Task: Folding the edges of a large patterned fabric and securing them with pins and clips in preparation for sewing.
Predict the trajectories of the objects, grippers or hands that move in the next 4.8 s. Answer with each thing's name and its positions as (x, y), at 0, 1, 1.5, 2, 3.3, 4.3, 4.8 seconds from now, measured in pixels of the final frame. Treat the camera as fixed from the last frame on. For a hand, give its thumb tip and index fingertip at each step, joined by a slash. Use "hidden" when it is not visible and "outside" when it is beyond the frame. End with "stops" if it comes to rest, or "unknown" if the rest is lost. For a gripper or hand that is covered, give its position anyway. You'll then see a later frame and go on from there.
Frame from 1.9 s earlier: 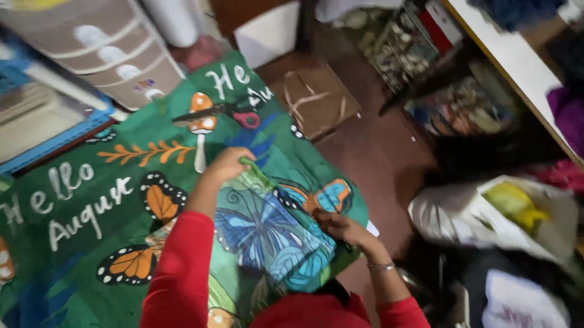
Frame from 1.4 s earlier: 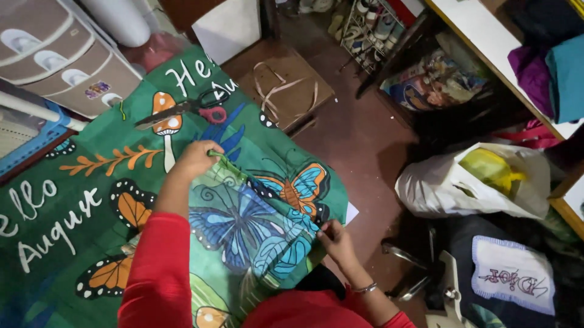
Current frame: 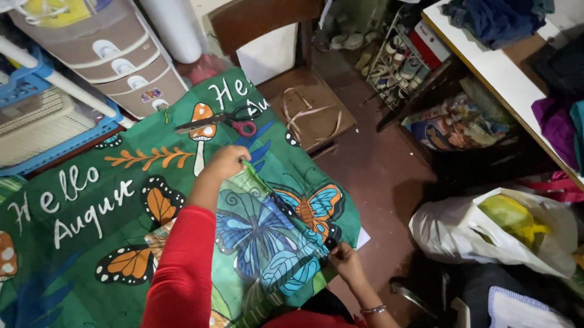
smaller green butterfly-print fabric piece: (242, 241) (246, 234) (236, 241) (243, 251) (241, 241) (221, 265) (239, 267)
scissors with pink and black handles: (224, 119) (224, 119) (224, 119) (224, 119) (225, 120) (187, 206) (223, 233)
left hand: (244, 165)/(250, 159) (246, 160)/(245, 148) (237, 206)/(234, 195) (200, 241)/(178, 231) (151, 240)/(153, 240) (164, 241)/(168, 238) (196, 249)/(194, 240)
right hand: (329, 254)/(334, 255) (292, 254)/(295, 225) (273, 238)/(273, 212) (237, 203)/(234, 175) (255, 126)/(254, 116) (242, 203)/(245, 190) (268, 247)/(280, 217)

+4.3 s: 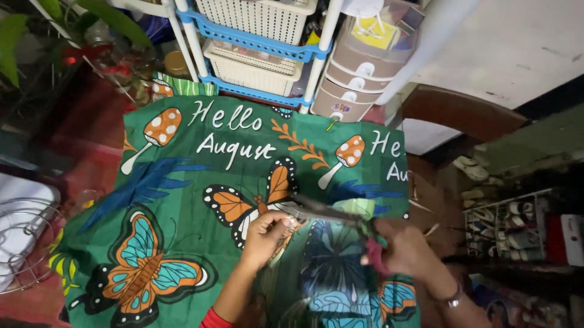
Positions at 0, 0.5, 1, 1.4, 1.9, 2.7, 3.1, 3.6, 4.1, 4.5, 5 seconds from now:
smaller green butterfly-print fabric piece: (315, 278) (329, 293) (332, 303) (334, 304) (339, 302) (337, 280) (311, 259) (304, 264) (299, 265) (299, 271) (262, 268)
scissors with pink and black handles: (347, 220) (358, 262) (366, 269) (370, 272) (376, 272) (393, 218) (394, 181) (386, 178) stops
left hand: (287, 220)/(291, 221) (306, 248)/(312, 241) (326, 261)/(327, 251) (331, 263)/(333, 252) (334, 263)/(334, 251) (308, 229)/(309, 227) (252, 207)/(246, 200) (313, 267)/(310, 255) (349, 301)/(350, 291) (330, 294)/(333, 280) (149, 301)/(147, 280)
right hand: (369, 247)/(381, 240) (362, 299)/(392, 285) (366, 312)/(395, 298) (374, 307)/(406, 304) (378, 317)/(408, 303) (388, 251)/(399, 246) (389, 197)/(393, 201) (390, 211)/(389, 211) (364, 311)/(366, 307) (330, 317)/(332, 317) (374, 296)/(377, 295)

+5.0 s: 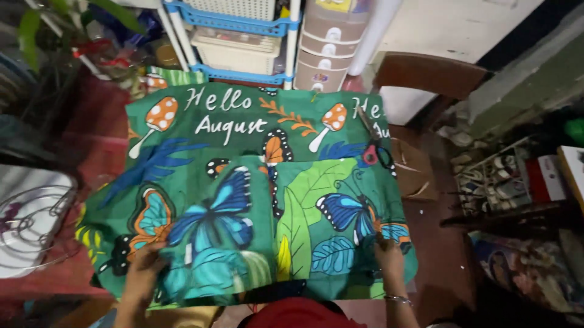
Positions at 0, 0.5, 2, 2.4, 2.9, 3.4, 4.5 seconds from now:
smaller green butterfly-print fabric piece: (269, 228) (268, 226) (282, 219) (277, 214) (276, 206) stops
large green "Hello August" fabric: (251, 173) (251, 173) (251, 173) (251, 173) (251, 173) (249, 160) (243, 153)
scissors with pink and black handles: (372, 138) (372, 138) (372, 138) (374, 132) (374, 131) (272, 128) (203, 131)
left hand: (169, 261)/(166, 242) (153, 241)/(159, 225) (201, 224)/(186, 211) (234, 224)/(212, 207) (146, 183)/(130, 182) (151, 145)/(137, 149) (188, 207)/(173, 192)
right hand: (376, 244)/(379, 244) (387, 215)/(391, 212) (407, 196)/(409, 202) (373, 144)/(383, 136) (374, 141)/(385, 139) (280, 145)/(275, 133) (295, 136)/(296, 123)

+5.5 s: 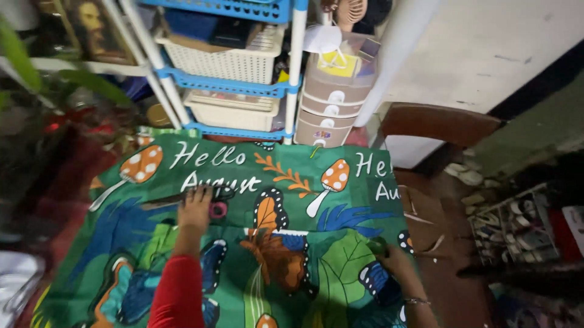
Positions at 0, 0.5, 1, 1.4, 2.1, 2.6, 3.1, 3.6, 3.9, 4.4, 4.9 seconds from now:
smaller green butterfly-print fabric piece: (265, 281) (268, 282) (269, 280) (261, 277) (266, 272) (270, 282) (279, 268) stops
large green "Hello August" fabric: (237, 223) (237, 223) (237, 223) (237, 223) (237, 223) (237, 223) (237, 223) (255, 229) (251, 230) (250, 213) (250, 213)
scissors with pink and black handles: (190, 198) (185, 201) (170, 189) stops
left hand: (204, 204)/(210, 185) (183, 202)/(194, 190) (179, 203)/(172, 183) (150, 228)/(129, 231) (153, 215)/(149, 215) outside/(118, 325) outside outside outside outside outside
right hand: (374, 255)/(382, 252) (391, 241)/(395, 242) (390, 221)/(394, 223) (387, 216)/(392, 213) (382, 225)/(391, 213) (398, 285)/(404, 267) (384, 322)/(392, 300) outside/(372, 315) outside/(358, 325) outside outside/(361, 321)

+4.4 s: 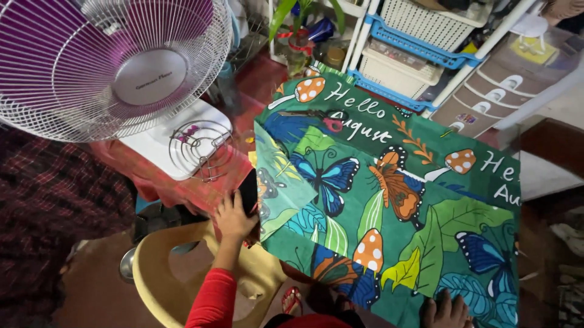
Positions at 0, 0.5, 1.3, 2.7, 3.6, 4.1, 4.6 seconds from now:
smartphone in a pink case: (248, 191) (244, 190) hidden (365, 236) (537, 178) (503, 147) (497, 137)
right hand: (431, 297)/(433, 302) (429, 297)/(451, 285) (429, 296)/(445, 286) (390, 295)/(389, 259) (568, 187)/(556, 183) (527, 146)/(517, 143) (511, 142)/(514, 137)

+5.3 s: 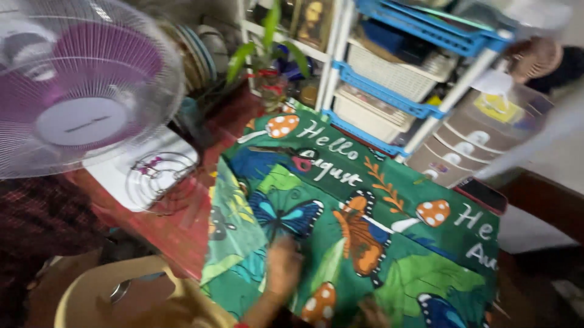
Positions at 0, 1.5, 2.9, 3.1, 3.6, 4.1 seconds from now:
small yellow scrap: (213, 193) (217, 190) (477, 307) (487, 270) (456, 230) (456, 230)
left hand: (295, 256)/(297, 249) (214, 181)/(223, 171) (427, 218)/(440, 217) (425, 217)/(441, 215) (315, 225)/(314, 208) (203, 231)/(195, 230)
right hand: (354, 309)/(355, 291) (222, 226)/(217, 211) (482, 312)/(481, 312) (491, 276)/(491, 274) (432, 299)/(449, 284) outside

